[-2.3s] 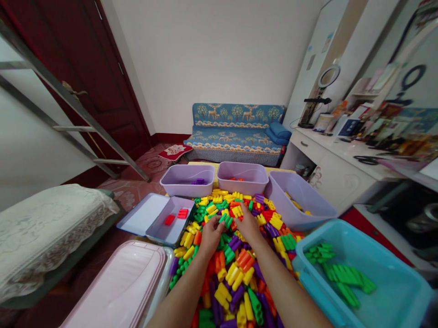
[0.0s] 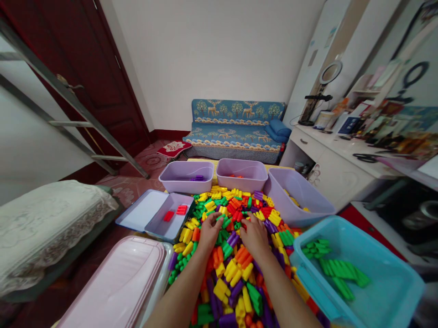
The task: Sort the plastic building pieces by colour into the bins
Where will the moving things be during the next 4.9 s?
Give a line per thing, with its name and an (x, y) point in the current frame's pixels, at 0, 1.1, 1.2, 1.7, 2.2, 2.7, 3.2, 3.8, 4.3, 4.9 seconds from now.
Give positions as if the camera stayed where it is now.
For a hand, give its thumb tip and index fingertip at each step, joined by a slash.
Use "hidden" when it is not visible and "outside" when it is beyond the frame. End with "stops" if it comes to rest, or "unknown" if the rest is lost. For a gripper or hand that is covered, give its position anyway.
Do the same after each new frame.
green building pieces: hidden hidden hidden (234, 234) (285, 227) hidden hidden hidden hidden hidden
left hand: (224, 218)/(222, 215) (223, 218)/(222, 215) (223, 218)/(221, 214) (223, 218)/(220, 214) (223, 218)/(221, 214) (222, 218)/(220, 214) (223, 218)/(221, 214) (227, 236)/(230, 226) (216, 288)/(209, 251) (234, 259)/(230, 224)
right hand: (243, 227)/(240, 222) (227, 259)/(217, 242) (226, 263)/(218, 235) (232, 235)/(230, 229) (280, 220)/(278, 223) (329, 236)/(309, 224) (271, 276)/(271, 258) (244, 249)/(240, 228) (254, 267)/(256, 246) (234, 237)/(236, 220)

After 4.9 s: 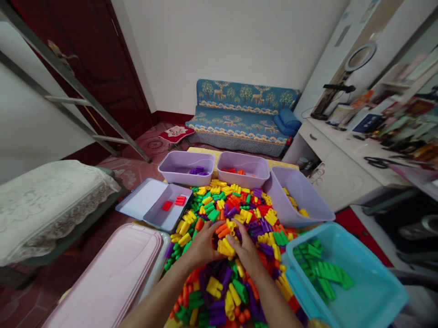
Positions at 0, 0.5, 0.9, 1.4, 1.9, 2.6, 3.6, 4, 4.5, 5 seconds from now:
handful of mixed building pieces: hidden hidden (229, 298) (228, 293) (227, 237) hidden hidden hidden hidden hidden
handful of mixed building pieces: hidden hidden hidden hidden hidden (229, 309) (232, 222) hidden hidden hidden
left hand: (227, 255)/(226, 221) (192, 285)/(200, 252) (183, 316)/(191, 274) (200, 312)/(212, 272) (230, 255)/(226, 220) outside/(210, 275) (222, 240)/(225, 211) (175, 294)/(179, 263) outside/(163, 292) (183, 286)/(176, 257)
right hand: (229, 235)/(233, 218) (271, 326)/(274, 296) outside/(288, 302) (245, 307)/(250, 282) (234, 239)/(239, 216) outside/(265, 290) (239, 236)/(253, 211) (242, 304)/(239, 286) (233, 324)/(221, 312) (232, 325)/(220, 313)

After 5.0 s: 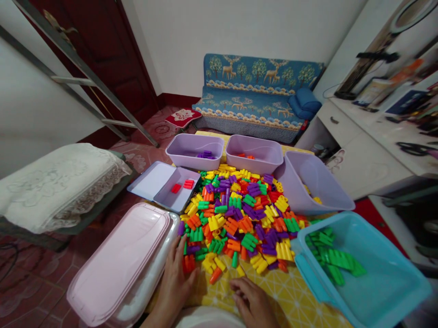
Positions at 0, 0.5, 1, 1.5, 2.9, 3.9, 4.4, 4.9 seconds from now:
handful of mixed building pieces: hidden (219, 254) (233, 232) (245, 205) hidden hidden hidden hidden
left hand: (193, 261)/(186, 235) (211, 261)/(205, 233) (233, 244)/(231, 220) (239, 209)/(240, 193) (238, 217)/(237, 197) (248, 201)/(252, 187) (245, 204)/(252, 194) (236, 194)/(239, 190)
right hand: (239, 297)/(227, 287) (232, 290)/(232, 251) (235, 251)/(243, 225) (254, 219)/(264, 201) (291, 212)/(289, 205) (313, 188)/(311, 190) (258, 211)/(260, 201) (253, 220)/(251, 208)

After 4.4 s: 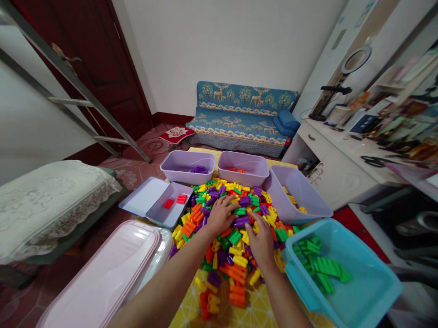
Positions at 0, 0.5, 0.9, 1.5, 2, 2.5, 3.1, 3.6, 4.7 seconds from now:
green building piece: hidden (230, 205) (216, 212) (234, 231) hidden hidden hidden hidden hidden
left hand: (237, 216)/(242, 206) (227, 207)/(230, 202) (215, 208)/(218, 209) (232, 228)/(239, 222) (227, 233)/(227, 220) (222, 239)/(229, 220) (227, 237)/(228, 217) (225, 236)/(231, 222) (224, 218)/(225, 212)
right hand: (248, 223)/(250, 213) (244, 232)/(242, 220) (244, 233)/(241, 219) (233, 236)/(233, 228) (307, 232)/(302, 231) (250, 228)/(246, 219) (245, 222)/(243, 220) (243, 229)/(237, 226) (243, 232)/(238, 230)

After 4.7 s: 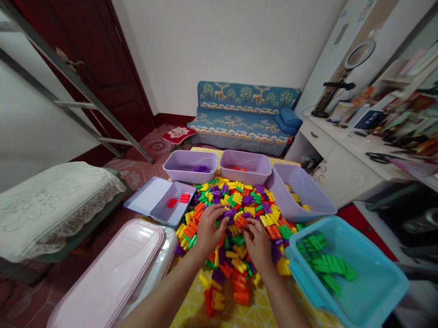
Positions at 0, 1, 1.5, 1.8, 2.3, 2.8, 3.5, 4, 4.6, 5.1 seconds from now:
purple building piece: (228, 216) (201, 172) hidden hidden hidden hidden hidden hidden hidden hidden
left hand: (227, 216)/(228, 210) (201, 171)/(202, 171) (212, 185)/(213, 181) (218, 229)/(226, 219) (225, 224)/(227, 209) (230, 229)/(227, 210) stops
right hand: (246, 230)/(241, 228) (246, 231)/(241, 229) (246, 231)/(241, 229) (245, 230)/(241, 229) (245, 230)/(244, 223) (232, 207)/(233, 192) (246, 212)/(244, 214) (310, 235)/(305, 232) (249, 206)/(243, 195) (239, 217)/(237, 217)

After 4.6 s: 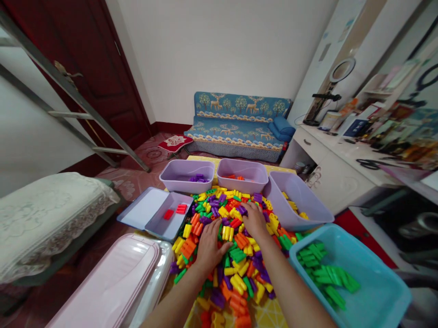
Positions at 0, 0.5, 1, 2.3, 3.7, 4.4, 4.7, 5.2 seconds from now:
red building piece: hidden hidden hidden (228, 220) (224, 221) (182, 208) (177, 204) (177, 204)
left hand: (229, 242)/(223, 220) (228, 242)/(224, 219) (225, 237)/(227, 223) (210, 203)/(208, 205) (221, 231)/(220, 217) (185, 209)/(181, 205) (197, 215)/(195, 207) (229, 241)/(230, 226)
right hand: (247, 215)/(241, 204) (237, 227)/(235, 228) (241, 229)/(238, 215) (233, 236)/(232, 228) (230, 232)/(225, 224) (233, 241)/(228, 239) (235, 243)/(230, 241) (259, 234)/(265, 222)

